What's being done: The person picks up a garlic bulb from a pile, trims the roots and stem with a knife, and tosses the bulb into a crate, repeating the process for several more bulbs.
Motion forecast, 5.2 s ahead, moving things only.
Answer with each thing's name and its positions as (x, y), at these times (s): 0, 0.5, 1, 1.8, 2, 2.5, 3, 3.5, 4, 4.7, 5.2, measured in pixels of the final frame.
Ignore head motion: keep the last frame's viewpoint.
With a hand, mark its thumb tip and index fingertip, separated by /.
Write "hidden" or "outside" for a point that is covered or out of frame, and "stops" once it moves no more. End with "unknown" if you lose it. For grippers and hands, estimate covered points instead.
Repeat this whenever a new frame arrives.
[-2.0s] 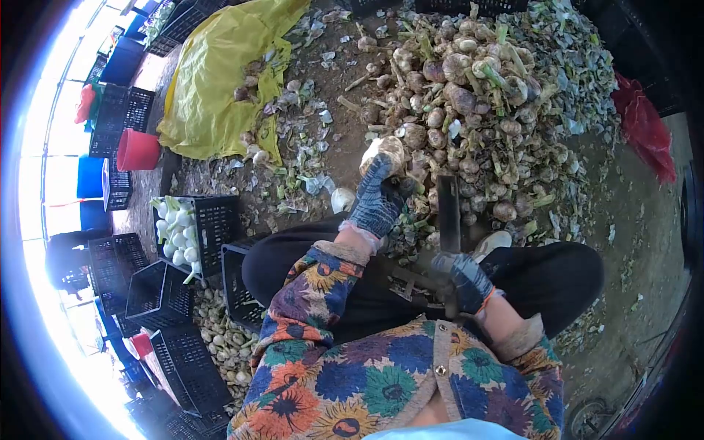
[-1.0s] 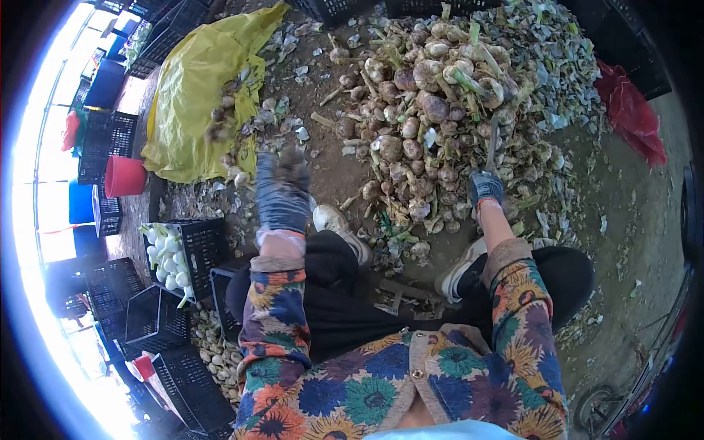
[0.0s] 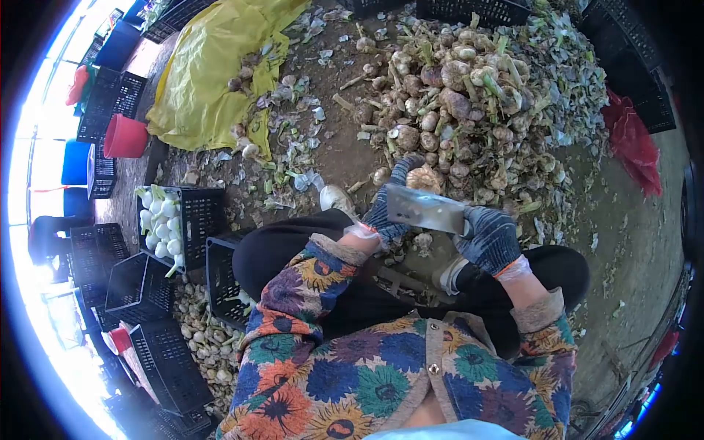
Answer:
steel cleaver knife: (427, 210) (419, 217) (470, 179) (471, 138) (453, 117) (495, 165) (438, 194) (411, 213) (462, 175) (436, 193) (449, 121)
garlic bulb: (424, 180) (425, 192) (391, 162) (277, 103) hidden hidden hidden hidden hidden hidden hidden
garlic bulb: hidden hidden hidden hidden hidden (414, 162) (410, 177) (422, 190) (401, 173) (393, 172) hidden
left hand: (419, 186)/(420, 166) (420, 202)/(425, 178) (404, 164)/(395, 153) (261, 107)/(276, 103) (336, 125)/(345, 126) (409, 154)/(429, 169) (424, 195)/(412, 163) (403, 194)/(410, 178) (411, 179)/(410, 170) (398, 169)/(398, 168) (356, 133)/(358, 132)
right hand: (458, 235)/(466, 219) (454, 232)/(462, 219) (452, 230)/(450, 232) (462, 172)/(471, 166) (449, 148)/(460, 143) (438, 203)/(440, 185) (455, 229)/(465, 216) (447, 233)/(453, 223) (462, 225)/(470, 217) (430, 231)/(421, 229) (447, 151)/(461, 150)

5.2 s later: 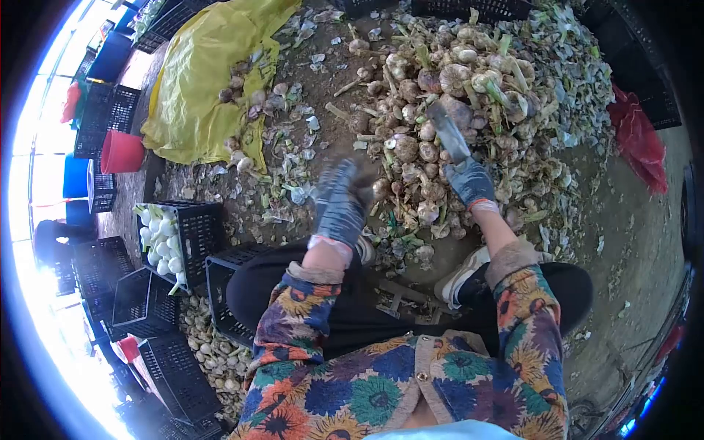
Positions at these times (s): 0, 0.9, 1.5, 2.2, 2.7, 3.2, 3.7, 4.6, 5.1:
steel cleaver knife: (449, 133) (492, 172) (526, 166) (559, 174) (551, 172) (512, 190) (472, 207) (422, 271) (424, 275)
garlic bulb: hidden (432, 196) (481, 94) outside hidden hidden hidden hidden hidden
large garlic bulb: (454, 79) (454, 79) (454, 79) (454, 79) (454, 79) (459, 90) (413, 189) (430, 233) (428, 238)
left hand: (344, 159)/(348, 156) (448, 198)/(431, 184) (466, 170)/(462, 146) outside (499, 96)/(480, 70) (503, 104)/(478, 68) (448, 227)/(428, 190) (435, 261)/(438, 227) (434, 267)/(439, 228)
right hand: (447, 166)/(462, 163) (473, 223)/(474, 212) (505, 213)/(504, 201) (536, 228)/(524, 212) (526, 224)/(518, 209) (515, 221)/(511, 208) (477, 246)/(491, 233) (458, 289)/(469, 272) (462, 283)/(471, 270)

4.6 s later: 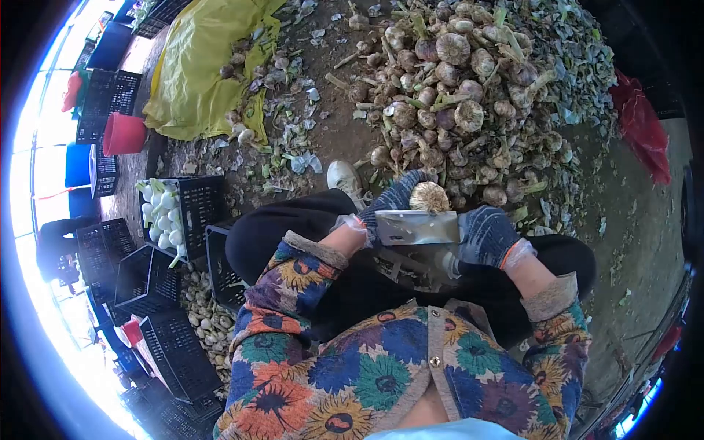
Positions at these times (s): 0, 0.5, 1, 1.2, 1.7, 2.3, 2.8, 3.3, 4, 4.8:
steel cleaver knife: (419, 228) (420, 232) (464, 159) (432, 184) (458, 175) (428, 197) (472, 171) (521, 155) (476, 183) (418, 217)
large garlic bulb: (429, 198) (426, 203) (412, 184) (406, 182) (414, 186) (373, 138) (237, 92) hidden hidden hidden
large garlic bulb: (469, 115) (469, 115) (469, 115) (469, 115) (469, 115) (469, 115) (469, 115) (476, 113) (451, 161) (429, 185)
left hand: (431, 216)/(434, 182) (431, 222)/(435, 184) (429, 219)/(416, 164) (421, 201)/(406, 153) (426, 210)/(415, 162) (377, 137)/(376, 129) (233, 84)/(241, 82) (475, 139)/(475, 100) (460, 182)/(442, 144) (423, 195)/(426, 166)
right hand: (455, 247)/(467, 230) (460, 242)/(469, 229) (467, 205)/(481, 199) (447, 227)/(457, 213) (472, 206)/(487, 207) (411, 234)/(404, 241) (458, 208)/(453, 218) (497, 184)/(492, 194) (461, 195)/(458, 183) (450, 245)/(467, 227)

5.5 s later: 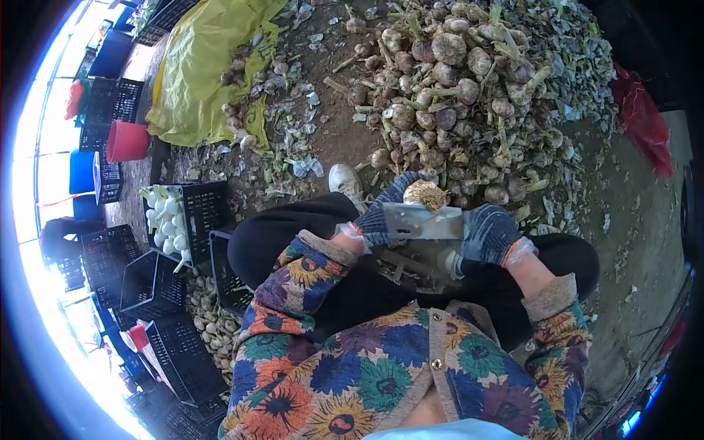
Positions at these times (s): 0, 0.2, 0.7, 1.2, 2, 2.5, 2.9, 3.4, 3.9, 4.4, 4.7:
steel cleaver knife: (425, 222) (436, 219) (458, 188) (464, 182) (471, 175) (479, 169) (485, 175) (498, 177) (493, 176) (498, 175) (485, 182)
large garlic bulb: (425, 197) (424, 196) (388, 156) (409, 164) hidden hidden hidden hidden hidden hidden hidden
garlic bulb: hidden hidden hidden hidden hidden (451, 116) (451, 128) outside hidden hidden hidden
large garlic bulb: (448, 47) (448, 47) (448, 47) (448, 47) (448, 47) (448, 47) (448, 47) (448, 47) (451, 48) (447, 77) (447, 177)
left hand: (421, 215)/(421, 174) (427, 236)/(427, 183) (402, 164)/(390, 143) (412, 172)/(416, 159) (446, 131)/(452, 109) (453, 131)/(445, 96) (471, 145)/(448, 113) (453, 12)/(447, 15) (458, 64)/(440, 32) (467, 91)/(443, 60) (464, 197)/(445, 160)
right hand: (462, 242)/(472, 230) (467, 236)/(477, 227) (449, 237)/(445, 246) (418, 222)/(410, 231) (450, 210)/(440, 212) (457, 205)/(446, 211) (456, 213)/(449, 215) (472, 207)/(464, 211) (468, 204)/(460, 210) (470, 194)/(465, 188) (468, 186)/(469, 169)

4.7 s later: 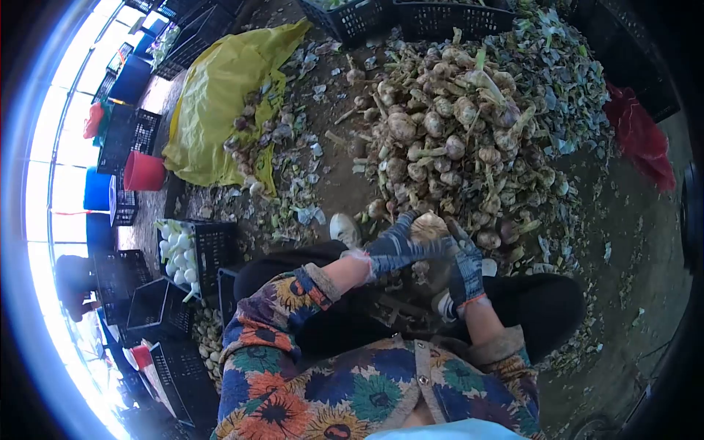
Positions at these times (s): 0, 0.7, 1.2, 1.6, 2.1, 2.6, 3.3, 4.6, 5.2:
steel cleaver knife: (462, 233) (424, 255) (398, 279) (408, 278) (323, 196) (338, 209) (338, 212) (339, 209) (340, 199)
large garlic bulb: (429, 229) (414, 245) (420, 256) (416, 257) (341, 191) (350, 212) (346, 214) (345, 216) (332, 210)
left hand: (437, 250)/(425, 215) (415, 268)/(417, 229) (412, 274)/(415, 233) (411, 278)/(417, 239) (305, 215)/(314, 203) (348, 220)/(343, 204) (342, 217)/(342, 208) (347, 222)/(336, 208) (337, 212)/(317, 199)
right hand: (445, 237)/(449, 221) (439, 290)/(452, 278) (422, 307)/(440, 295) (434, 303)/(446, 289) (342, 220)/(351, 210) (346, 219)/(357, 217) (347, 225)/(357, 226) (349, 220)/(357, 222) (342, 218)/(355, 219)

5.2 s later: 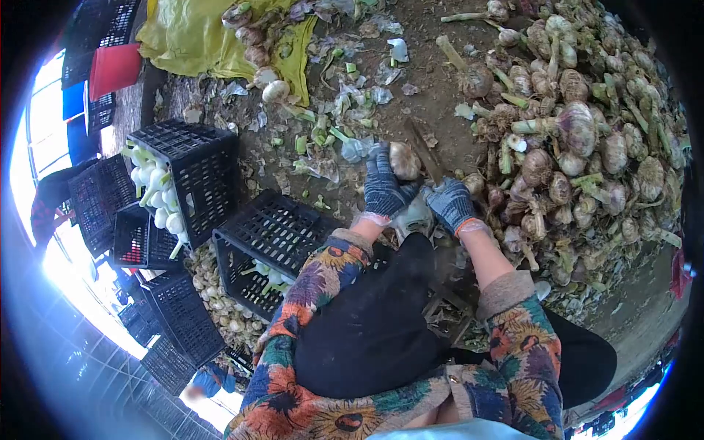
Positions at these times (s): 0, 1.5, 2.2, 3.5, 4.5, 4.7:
steel cleaver knife: (424, 152) (403, 164) (405, 166) (425, 146) (409, 161) (416, 153)
right hand: (424, 189)/(438, 190) (410, 200)/(424, 201) (418, 196)/(428, 197) (430, 184)/(443, 186) (424, 193)/(434, 194) (430, 181)/(436, 183)

